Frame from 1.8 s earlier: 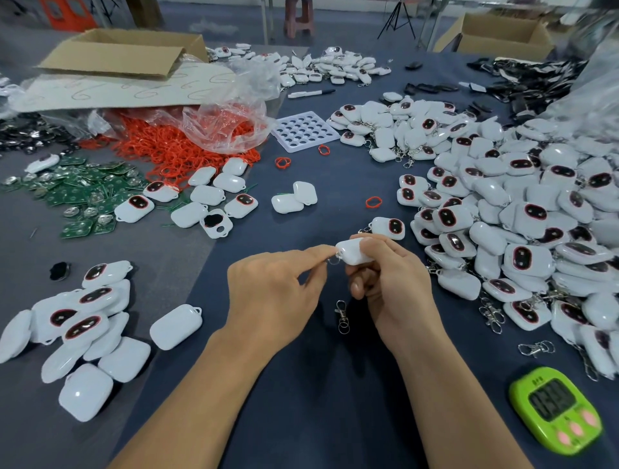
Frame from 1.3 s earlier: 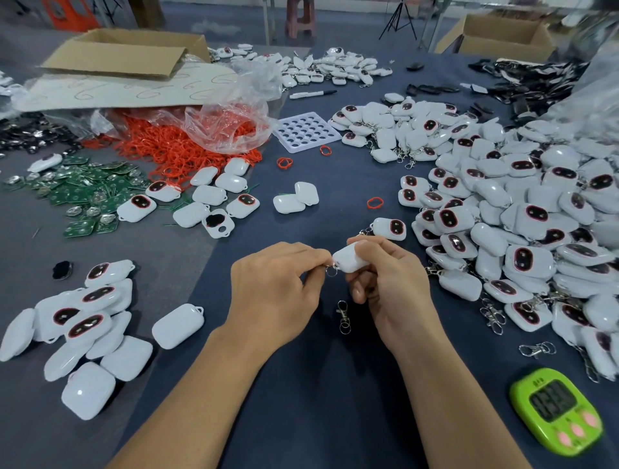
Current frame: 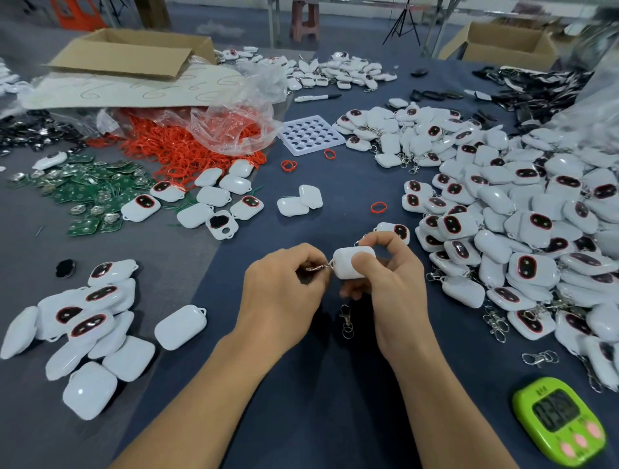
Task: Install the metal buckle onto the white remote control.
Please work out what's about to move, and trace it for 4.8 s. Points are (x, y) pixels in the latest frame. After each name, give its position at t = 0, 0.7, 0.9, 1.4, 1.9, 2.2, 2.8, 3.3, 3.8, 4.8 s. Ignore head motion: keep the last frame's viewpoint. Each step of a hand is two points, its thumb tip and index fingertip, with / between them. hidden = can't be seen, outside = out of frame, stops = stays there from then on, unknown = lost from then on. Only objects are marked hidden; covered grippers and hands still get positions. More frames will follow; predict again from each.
white remote control: (353, 262) (337, 267) (340, 263) (349, 255) hidden hidden hidden hidden hidden hidden
metal buckle: (317, 268) (332, 273) (338, 269) hidden hidden hidden hidden hidden hidden hidden
white remote control: (293, 206) (293, 206) (293, 206) (293, 206) (293, 206) (293, 206) (297, 206) (314, 221) (377, 244) (361, 269)
metal buckle: (346, 322) (346, 322) (346, 322) (346, 322) (342, 315) (336, 303) (312, 286) (315, 301) (315, 301) (321, 272)
left hand: (324, 269)/(326, 271) (336, 273)/(336, 268) (338, 274)/(336, 274) (325, 255)/(327, 244) (354, 327)/(356, 309) (337, 291)/(334, 289) (298, 229)/(288, 192) (294, 209)/(308, 224) (313, 269)/(319, 252) (314, 275)/(322, 272)
right hand: (356, 265)/(356, 251) (344, 258)/(339, 271) (344, 256)/(338, 266) (345, 257)/(338, 239) (372, 243)/(364, 231) (366, 252)/(363, 236) (318, 281)/(308, 276) (337, 245)/(332, 245) (363, 247)/(363, 245) (329, 271)/(325, 272)

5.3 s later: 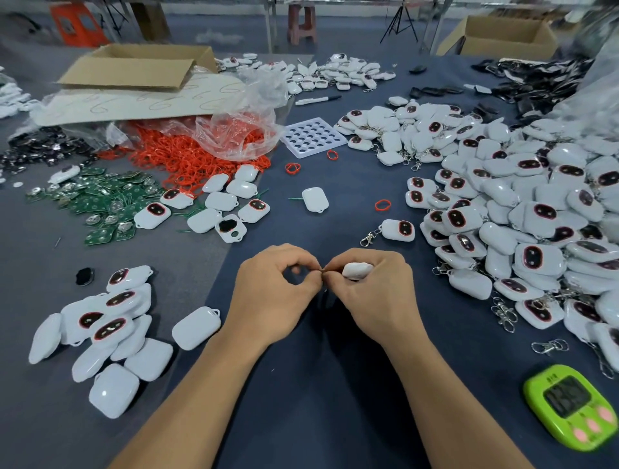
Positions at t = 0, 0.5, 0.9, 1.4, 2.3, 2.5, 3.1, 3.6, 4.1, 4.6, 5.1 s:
white remote control: (357, 270) (359, 270) (366, 265) (379, 273) (365, 285) (351, 277) (352, 286) (350, 289) (349, 295) (363, 280) (360, 285)
metal buckle: (322, 274) (327, 285) (329, 268) (335, 280) (317, 271) (329, 285) (314, 283) (319, 287) (316, 286) (346, 285) (337, 289)
left hand: (317, 276)/(323, 271) (321, 274)/(333, 264) (325, 271)/(331, 259) (332, 282)/(338, 276) (314, 276)/(313, 277) (327, 282)/(320, 282) (319, 292)/(327, 294) (326, 291)/(339, 288) (326, 293)/(331, 291) (340, 282)/(347, 277) (337, 274)/(341, 280)
right hand: (327, 275)/(323, 271) (334, 277)/(329, 278) (337, 270)/(329, 269) (339, 277)/(336, 276) (333, 283)/(352, 275) (341, 276)/(346, 276) (348, 277)/(342, 270) (342, 276)/(336, 274) (340, 285)/(336, 278) (364, 272)/(355, 261) (359, 276)/(352, 267)

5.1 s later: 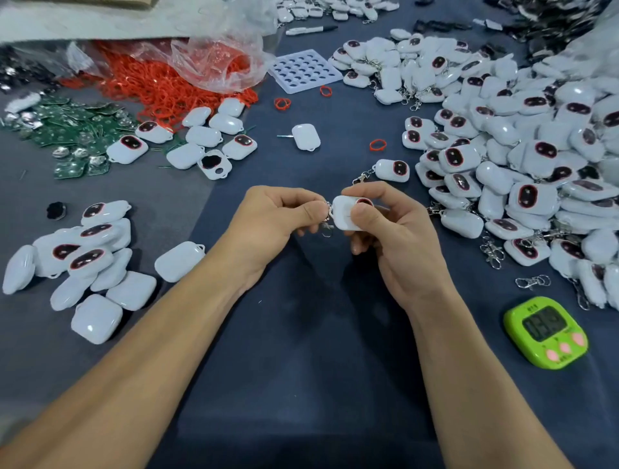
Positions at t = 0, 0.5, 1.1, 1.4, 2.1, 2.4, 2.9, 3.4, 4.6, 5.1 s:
metal buckle: (327, 223) (331, 215) (327, 219) (333, 224) (331, 221) (322, 208) hidden hidden hidden hidden
bunch of white remote controls: (83, 266) (83, 266) (83, 266) (83, 266) (83, 266) (83, 266) (83, 266) (99, 267) (260, 190) (260, 190)
white remote control: hidden hidden hidden hidden hidden hidden hidden hidden (354, 187) (366, 216)
metal buckle: (494, 259) (494, 259) (494, 259) (494, 259) (494, 259) (494, 259) (494, 259) (494, 259) (494, 259) (476, 249)
green digital timer: (545, 332) (545, 332) (545, 332) (545, 332) (545, 332) (545, 332) (545, 332) (545, 332) (545, 332) (574, 344)
left hand: (327, 208)/(331, 213) (327, 210)/(334, 218) (324, 217)/(320, 239) (325, 223)/(318, 238) (323, 220)/(308, 246) (309, 212)/(314, 207) (294, 209)/(307, 205) (112, 238)/(89, 225) (345, 184)/(353, 155) (368, 220)/(357, 216)
right hand: (350, 210)/(344, 200) (355, 205)/(347, 193) (348, 211)/(344, 201) (349, 212)/(342, 202) (355, 213)/(343, 200) (352, 218)/(344, 195) (441, 133)/(432, 88) (243, 228)/(242, 189) (368, 179)/(346, 184) (476, 267)/(483, 267)

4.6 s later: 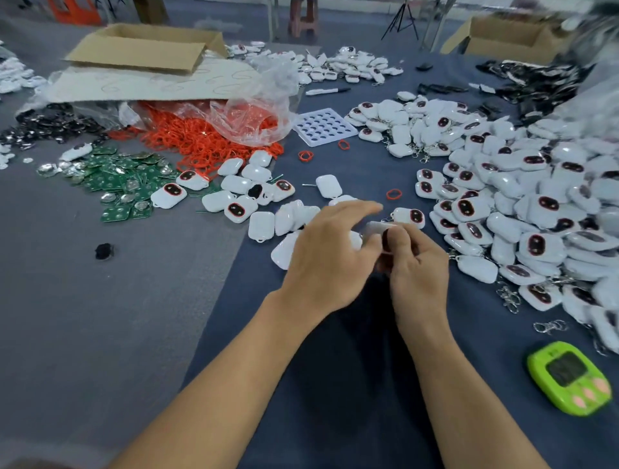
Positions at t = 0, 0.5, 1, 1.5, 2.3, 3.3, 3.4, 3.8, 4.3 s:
white remote control: (379, 235) (390, 262) (384, 260) (362, 237) (387, 238) (386, 243) (385, 243) (388, 247) (387, 260)
metal buckle: (507, 294) (510, 295) (465, 287) (361, 278) (364, 274) (363, 254) (360, 257) (365, 247) (365, 256)
metal buckle: (512, 304) (501, 297) (488, 288) (392, 280) stops
green digital timer: (569, 377) (606, 393) (570, 380) stops
left hand: (372, 233)/(378, 208) (392, 265)/(382, 261) (387, 262)/(377, 259) (363, 234)/(361, 232) (353, 271)/(366, 269) (355, 239)/(369, 244) (356, 240)/(370, 243) (355, 248)/(370, 245) (357, 250)/(368, 243)
right hand: (392, 228)/(371, 232) (495, 311)/(502, 311) (439, 332)/(443, 283) (368, 254)/(363, 227) (380, 245)/(370, 234) (361, 252)/(366, 243) (362, 255)/(369, 246) (365, 254)/(368, 246) (367, 256)/(363, 257)

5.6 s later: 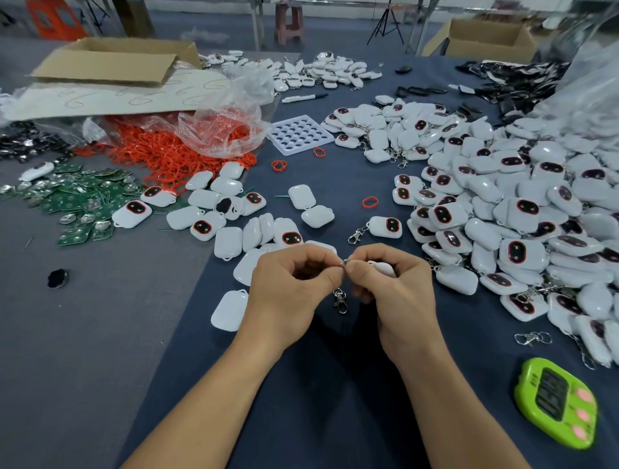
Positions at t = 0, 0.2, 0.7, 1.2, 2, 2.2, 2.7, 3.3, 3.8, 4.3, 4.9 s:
white remote control: (381, 270) (380, 273) (373, 282) (350, 285) (366, 261) (359, 268) (359, 272) (359, 275) stops
metal buckle: (343, 265) (345, 277) (339, 282) (321, 268) (329, 282) (329, 281) (334, 282) (337, 285) stops
left hand: (339, 271)/(345, 265) (341, 277)/(349, 271) (330, 285)/(339, 285) (315, 267)/(314, 269) (334, 290)/(333, 290) (333, 289)/(337, 289) (332, 288)/(336, 289) (333, 290)/(339, 297) stops
right hand: (344, 268)/(345, 268) (346, 273)/(348, 274) (341, 284)/(338, 282) (341, 289)/(333, 285) (357, 266)/(382, 247) (354, 271)/(357, 253) (359, 268)/(351, 254) (360, 269)/(350, 259) (362, 270)/(351, 262) (360, 267)/(348, 265) (357, 270)/(346, 268)

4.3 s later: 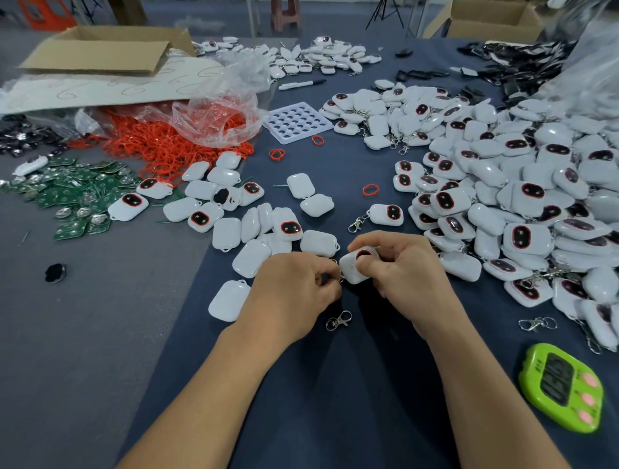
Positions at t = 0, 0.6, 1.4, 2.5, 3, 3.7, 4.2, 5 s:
white remote control: (359, 265) (358, 267) (367, 256) (357, 253) (364, 247) stops
metal buckle: (337, 277) (336, 278) (345, 260) (338, 263) (345, 256) (337, 254) (343, 255) (342, 258)
left hand: (334, 281)/(337, 285) (334, 281)/(339, 286) (346, 267)/(353, 259) (339, 263)/(323, 288) (345, 257)/(354, 270) (337, 256)/(342, 268) (345, 259)/(354, 267) (342, 262)/(347, 274)
right hand: (360, 256)/(349, 254) (358, 259)/(346, 257) (367, 256)/(356, 243) (359, 240)/(347, 236) (370, 236)/(352, 228) (361, 235)/(350, 230) (369, 232)/(355, 225) (364, 235)/(351, 229)

